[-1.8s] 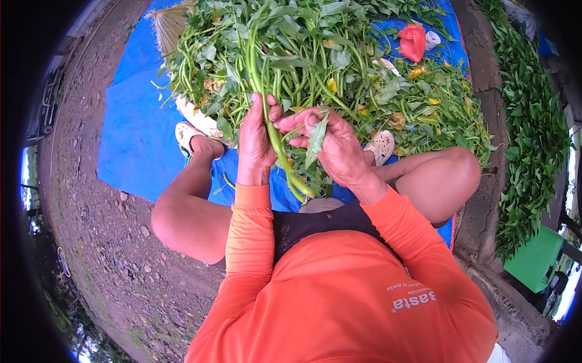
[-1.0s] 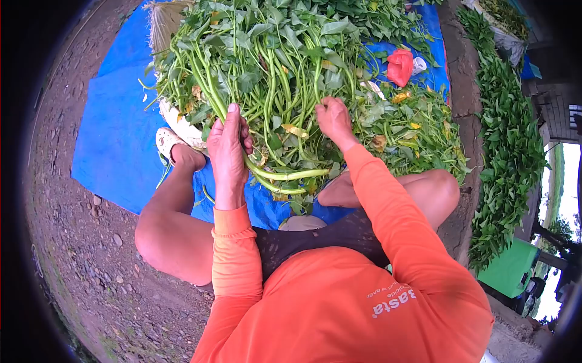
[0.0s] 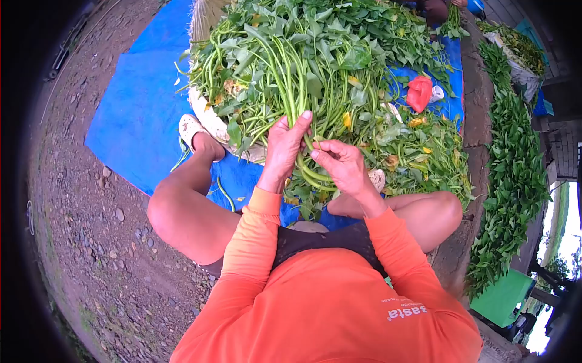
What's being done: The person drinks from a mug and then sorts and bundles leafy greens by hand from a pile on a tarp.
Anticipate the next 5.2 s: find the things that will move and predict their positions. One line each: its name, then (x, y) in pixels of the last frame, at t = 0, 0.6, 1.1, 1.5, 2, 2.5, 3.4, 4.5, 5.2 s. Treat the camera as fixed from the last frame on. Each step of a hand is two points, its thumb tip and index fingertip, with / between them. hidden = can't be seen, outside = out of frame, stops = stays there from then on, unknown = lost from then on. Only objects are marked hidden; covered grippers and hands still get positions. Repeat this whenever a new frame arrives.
bunch of leafy green stems: (291, 102) (231, 101) (229, 94) (225, 93) (245, 98) (263, 96) (348, 134) (277, 119) (264, 110)
single leafy green stem: hidden hidden (304, 69) (349, 66) (369, 90) (337, 90) hidden hidden hidden
left hand: (306, 112)/(310, 123) (247, 97)/(249, 107) (252, 98)/(253, 106) (246, 98)/(248, 106) (266, 107)/(267, 115) (280, 111)/(285, 120) (345, 165)/(342, 153) (293, 118)/(290, 135) (274, 108)/(271, 129)
right hand: (316, 155)/(313, 149) (378, 149)/(382, 138) (301, 87)/(309, 87) (359, 82)/(355, 77) (370, 108)/(374, 105) (345, 132)/(346, 122) (355, 135)/(343, 129) (311, 183)/(309, 183) (328, 183)/(324, 180)

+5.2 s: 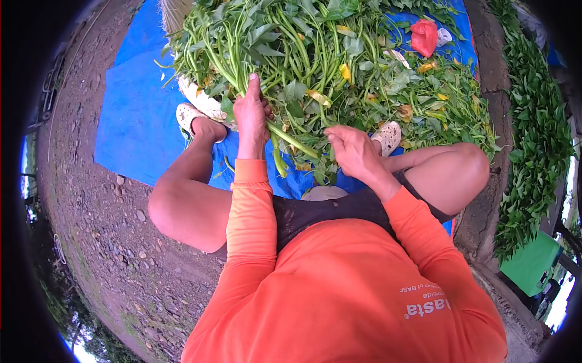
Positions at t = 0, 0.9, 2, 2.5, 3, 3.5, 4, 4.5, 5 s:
bunch of leafy green stems: (242, 80) (253, 75) (263, 82) (256, 88) (244, 85) (249, 78) (257, 77) (267, 99) (228, 87)
single leafy green stem: hidden (325, 58) (293, 47) hidden hidden hidden hidden hidden hidden
single leafy green stem: hidden hidden hidden hidden hidden (336, 52) (364, 30) (291, 112) hidden
left hand: (253, 75)/(255, 97) (273, 75)/(270, 87) (278, 81)/(290, 96) (281, 80)/(281, 93) (264, 79)/(264, 88) (273, 80)/(269, 88) (283, 80)/(279, 89) (276, 93)/(285, 103) (251, 85)/(251, 97)
right hand: (329, 144)/(326, 141) (322, 81)/(327, 85) (309, 79)/(313, 74) (303, 140)/(303, 129) (362, 190)/(360, 180) (333, 65)/(339, 67) (365, 43)/(366, 37) (295, 116)/(295, 113) (309, 53)/(310, 51)

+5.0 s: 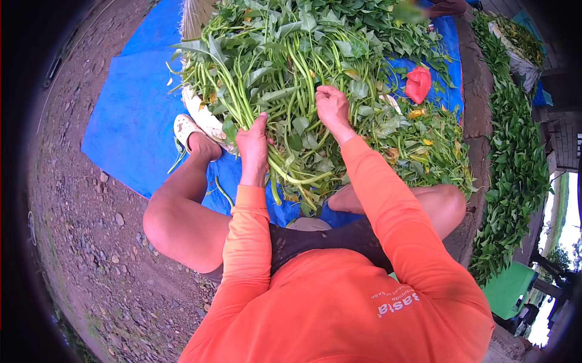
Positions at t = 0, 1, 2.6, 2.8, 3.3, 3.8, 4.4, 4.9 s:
bunch of leafy green stems: (242, 111) (253, 101) (278, 120) (251, 106) (266, 110) (241, 102) (258, 83) (252, 91)
single leafy green stem: (311, 80) (398, 59) hidden hidden hidden hidden hidden hidden
single leafy green stem: hidden hidden hidden hidden hidden hidden (335, 83) (372, 82)
left hand: (264, 114)/(261, 125) (276, 111)/(276, 121) (299, 128)/(293, 129) (277, 114)/(270, 118) (277, 110)/(270, 121) (264, 105)/(254, 111) (283, 93)/(273, 97) (278, 100)/(270, 106)
right hand: (318, 92)/(318, 89) (414, 92)/(408, 86) (322, 197)/(320, 197) (334, 212)/(335, 212) (318, 198)/(315, 187) (421, 119)/(424, 111) (323, 95)/(325, 104) (368, 102)/(378, 95)

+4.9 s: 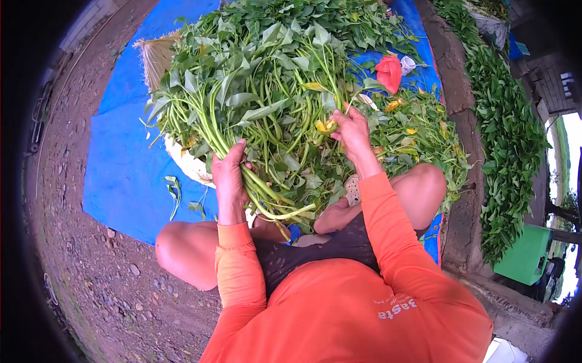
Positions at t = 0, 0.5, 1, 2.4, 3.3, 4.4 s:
bunch of leafy green stems: (216, 138) (235, 145) (239, 142) (239, 154) (234, 155) (203, 152)
single leafy green stem: (335, 91) (351, 93) (340, 78) hidden hidden hidden
left hand: (242, 141)/(237, 147) (262, 153)/(255, 155) (266, 146)/(259, 151) (262, 148)/(261, 155) (247, 147)/(250, 160) (223, 141)/(226, 151)
right hand: (335, 113)/(344, 102) (364, 117)/(362, 110) (362, 134)/(366, 122) (344, 226)/(349, 223) (336, 181)/(333, 177) (347, 202)/(350, 183)

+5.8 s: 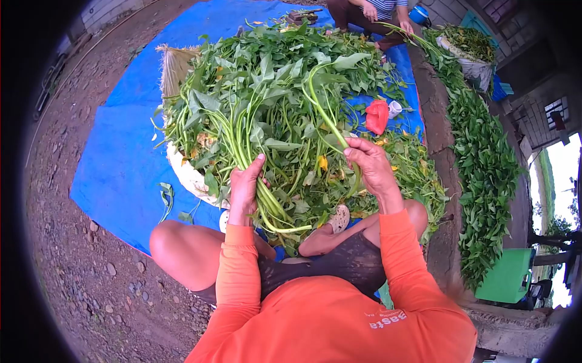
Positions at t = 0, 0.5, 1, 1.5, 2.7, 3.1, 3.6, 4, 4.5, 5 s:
bunch of leafy green stems: (242, 150) (259, 166) (260, 173) (264, 167) (258, 165) (239, 163) (265, 168) (223, 158) (233, 152) (231, 157)
single leafy green stem: (327, 120) (270, 164) hidden hidden hidden hidden hidden hidden hidden hidden
single leafy green stem: hidden hidden hidden hidden hidden hidden hidden hidden (283, 173) (364, 156)
left hand: (262, 155)/(259, 165) (267, 167)/(276, 176) (277, 185)/(278, 189) (286, 191)/(284, 184) (271, 168)/(268, 174) (252, 162)/(250, 167) (273, 170)/(273, 175) (239, 157)/(236, 164) (251, 159)/(249, 166) (251, 157)/(250, 164)
right hand: (346, 152)/(342, 141) (286, 191)/(283, 186) (279, 188)/(279, 182) (281, 182)/(279, 179) (295, 210)/(295, 207) (358, 200)/(361, 191) (294, 208)/(291, 201) (350, 210)/(350, 204) (291, 181)/(293, 189) (378, 170)/(374, 171)

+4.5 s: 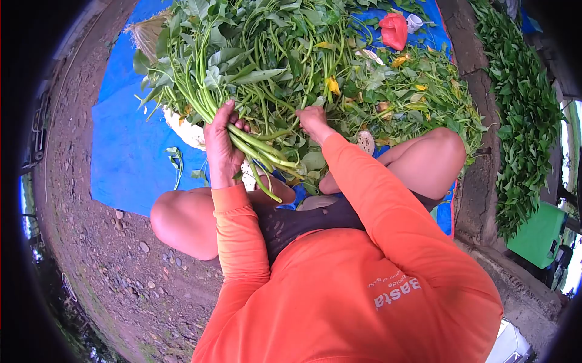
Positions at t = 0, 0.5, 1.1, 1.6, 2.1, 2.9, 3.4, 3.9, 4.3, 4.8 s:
bunch of leafy green stems: (206, 102) (207, 107) (229, 99) (252, 104) (240, 99) (260, 92) (263, 69) (304, 85) (303, 88) (307, 107)
single leafy green stem: (286, 105) (373, 72) (308, 14) hidden hidden hidden hidden hidden hidden hidden
left hand: (228, 103)/(229, 112) (229, 100)/(231, 108) (256, 98)/(254, 107) (278, 109)/(279, 114) (261, 117)/(263, 115) (286, 124)/(281, 122) (266, 118)/(259, 103) (252, 119)/(258, 85) (261, 121)/(265, 90) (290, 125)/(280, 101)
right hand: (297, 113)/(301, 121) (395, 91)/(391, 93) (347, 76)/(349, 63) (291, 142)/(293, 138) (311, 107)/(311, 98) (303, 84)/(309, 83) (306, 85)/(313, 91) (338, 82)/(313, 55) (320, 84)/(304, 67) (314, 107)/(302, 93)

